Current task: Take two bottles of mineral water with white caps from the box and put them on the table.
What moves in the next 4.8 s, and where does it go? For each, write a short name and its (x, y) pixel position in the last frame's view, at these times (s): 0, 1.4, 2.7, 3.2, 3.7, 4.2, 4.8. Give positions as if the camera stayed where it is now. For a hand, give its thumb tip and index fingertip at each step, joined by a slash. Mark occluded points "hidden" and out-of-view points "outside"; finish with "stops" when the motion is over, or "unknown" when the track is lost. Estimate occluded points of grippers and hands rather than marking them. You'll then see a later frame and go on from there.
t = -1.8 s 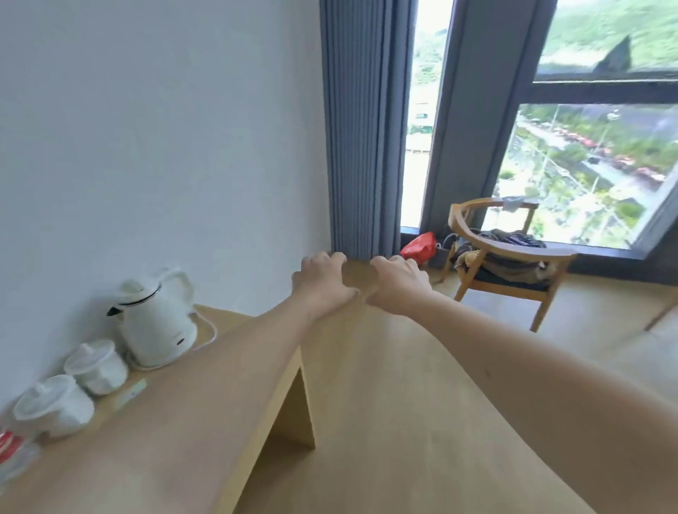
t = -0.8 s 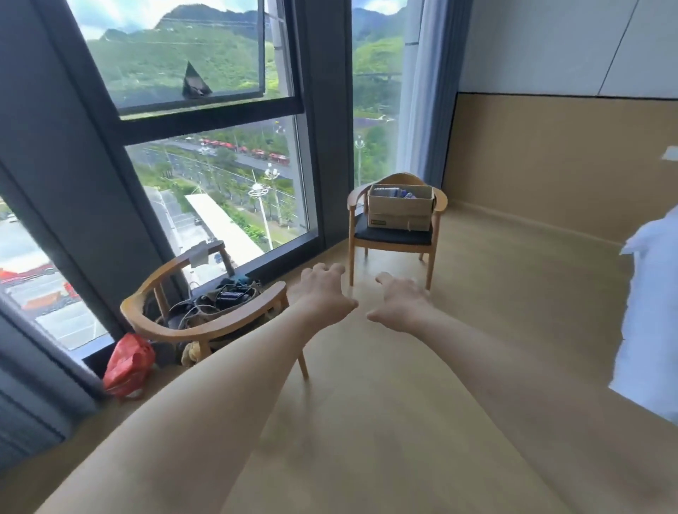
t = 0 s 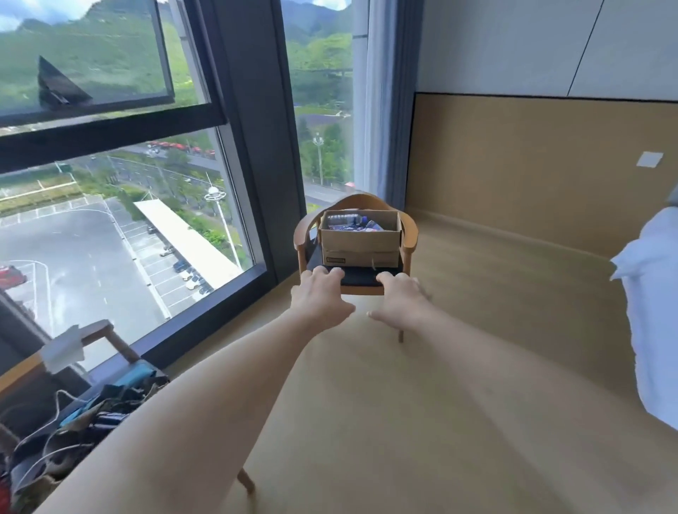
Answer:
white-capped bottle with white and blue calligraphy label: hidden (346, 208) (346, 239) (346, 218) (372, 161) (409, 156) (484, 179)
white-capped bottle with red and white label: hidden (359, 204) (377, 237) (377, 214) (387, 169) (416, 158) (471, 186)
left hand: (352, 305)/(341, 277) (340, 204)/(340, 197) (348, 235)/(351, 235) (353, 211)/(353, 216) (380, 152)/(379, 157) (414, 144)/(418, 150) (482, 158)/(490, 166)
right hand: (366, 310)/(378, 281) (358, 205)/(364, 199) (373, 237)/(371, 234) (367, 213)/(374, 211) (389, 160)/(390, 162) (421, 138)/(427, 151) (492, 156)/(496, 171)

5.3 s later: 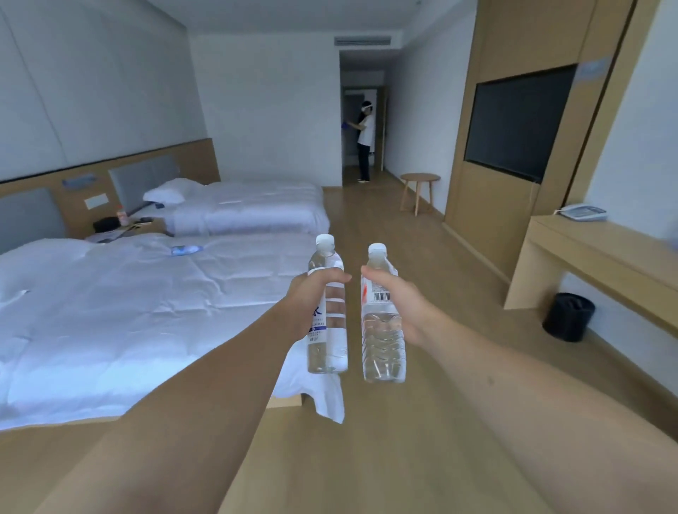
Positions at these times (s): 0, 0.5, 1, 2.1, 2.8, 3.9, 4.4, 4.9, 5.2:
white-capped bottle with white and blue calligraphy label: (326, 306) (424, 253) (472, 230) (583, 208) (605, 202) (648, 207) (654, 213) (659, 214) (660, 214)
white-capped bottle with red and white label: (381, 315) (463, 265) (504, 244) (611, 216) (630, 205) (667, 214) stops
left hand: (349, 281)/(342, 284) (445, 237)/(443, 240) (492, 217)/(489, 221) (603, 197)/(599, 203) (626, 189)/(620, 198) (666, 198)/(661, 202) (664, 206)/(666, 207) (668, 210)/(664, 207) (668, 210)/(665, 208)
right hand: (360, 271)/(360, 284) (454, 227)/(455, 244) (502, 213)/(501, 227) (614, 193)/(610, 203) (640, 187)/(635, 193) (667, 202)/outside (672, 207)/outside (676, 206)/outside (675, 205)/outside

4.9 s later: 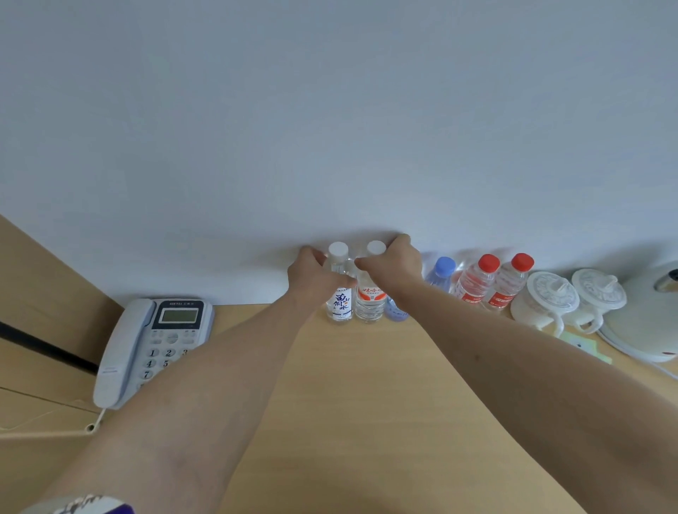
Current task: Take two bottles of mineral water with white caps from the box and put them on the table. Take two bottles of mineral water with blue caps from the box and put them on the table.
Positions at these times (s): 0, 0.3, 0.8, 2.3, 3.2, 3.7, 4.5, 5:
white-capped bottle with white and blue calligraphy label: (339, 287) (341, 288) (350, 299) hidden hidden hidden hidden hidden
white-capped bottle with red and white label: (372, 286) (373, 288) (383, 299) hidden hidden hidden hidden hidden
left hand: (357, 280)/(325, 261) (359, 281)/(325, 260) (368, 265)/(336, 235) unknown
right hand: (358, 259)/(386, 246) (360, 262)/(388, 247) (401, 270)/(409, 250) unknown

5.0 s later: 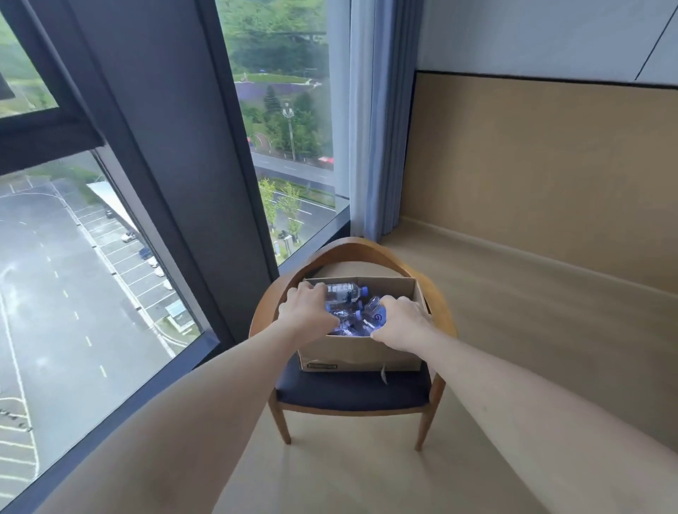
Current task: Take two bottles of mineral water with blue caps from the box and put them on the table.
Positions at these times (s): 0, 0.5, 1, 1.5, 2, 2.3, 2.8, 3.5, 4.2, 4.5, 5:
clear ribbed bottle with dark blue cap: (338, 293) (338, 293) (338, 293) (336, 297) (334, 303) (340, 295) (297, 267) (10, 341) hidden hidden hidden
Ganten bottle with light blue cap and label: (375, 313) (375, 313) (375, 313) (386, 315) (387, 310) (378, 305) (340, 268) (88, 287) hidden hidden hidden
left hand: (333, 318)/(325, 295) (336, 290)/(327, 272) (345, 293)/(340, 276) (338, 306)/(340, 290) (341, 309)/(337, 295) (346, 302)/(337, 294) (308, 259)/(300, 260) outside/(13, 308) unknown
right hand: (371, 331)/(383, 310) (372, 295)/(378, 284) (380, 303)/(390, 301) (385, 325)/(391, 309) (379, 318)/(390, 306) (366, 297)/(374, 310) (325, 255)/(329, 269) (53, 281)/(68, 295) unknown

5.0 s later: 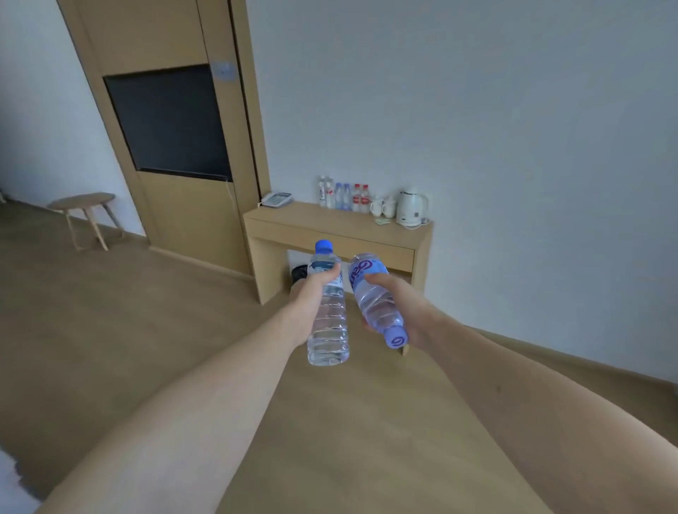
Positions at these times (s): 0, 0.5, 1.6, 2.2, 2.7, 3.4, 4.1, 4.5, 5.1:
clear ribbed bottle with dark blue cap: (327, 304) (286, 221) (247, 186) (267, 171) (274, 169) (293, 176) (309, 177) stops
Ganten bottle with light blue cap and label: (377, 300) (320, 222) (270, 191) (285, 181) (290, 183) (305, 192) stops
left hand: (346, 264)/(342, 286) (297, 198)/(295, 216) (251, 173)/(257, 186) (274, 164)/(275, 174) (283, 169)/(282, 171) (303, 181)/(300, 181) (316, 185)/(314, 186) (314, 185)/(315, 183) (315, 183)/(315, 180)
right hand: (364, 279)/(368, 292) (311, 208)/(312, 220) (265, 184)/(267, 190) (280, 175)/(283, 181) (286, 178)/(290, 184) (300, 188)/(304, 194) (304, 190)/(310, 193) stops

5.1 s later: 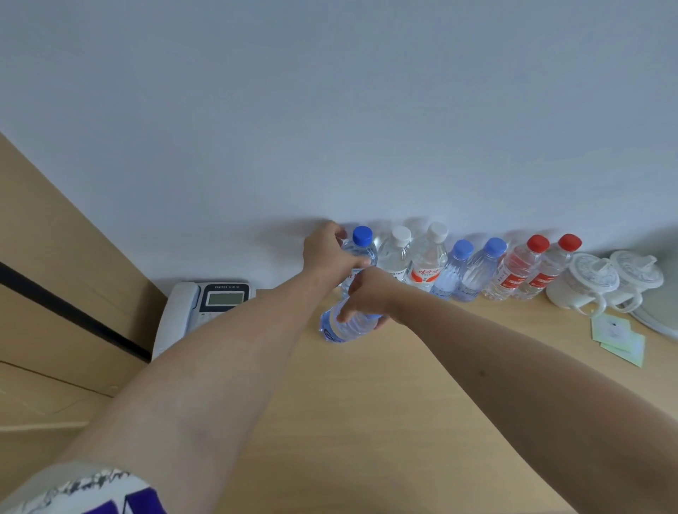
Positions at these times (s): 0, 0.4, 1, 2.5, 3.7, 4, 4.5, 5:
Ganten bottle with light blue cap and label: (351, 319) (323, 306) (315, 280) hidden hidden hidden hidden hidden
left hand: (368, 263)/(346, 239) (292, 246)/(291, 246) (273, 261)/(267, 258) unknown
right hand: (340, 320)/(349, 296) (313, 286)/(328, 272) (323, 255)/(323, 250) unknown

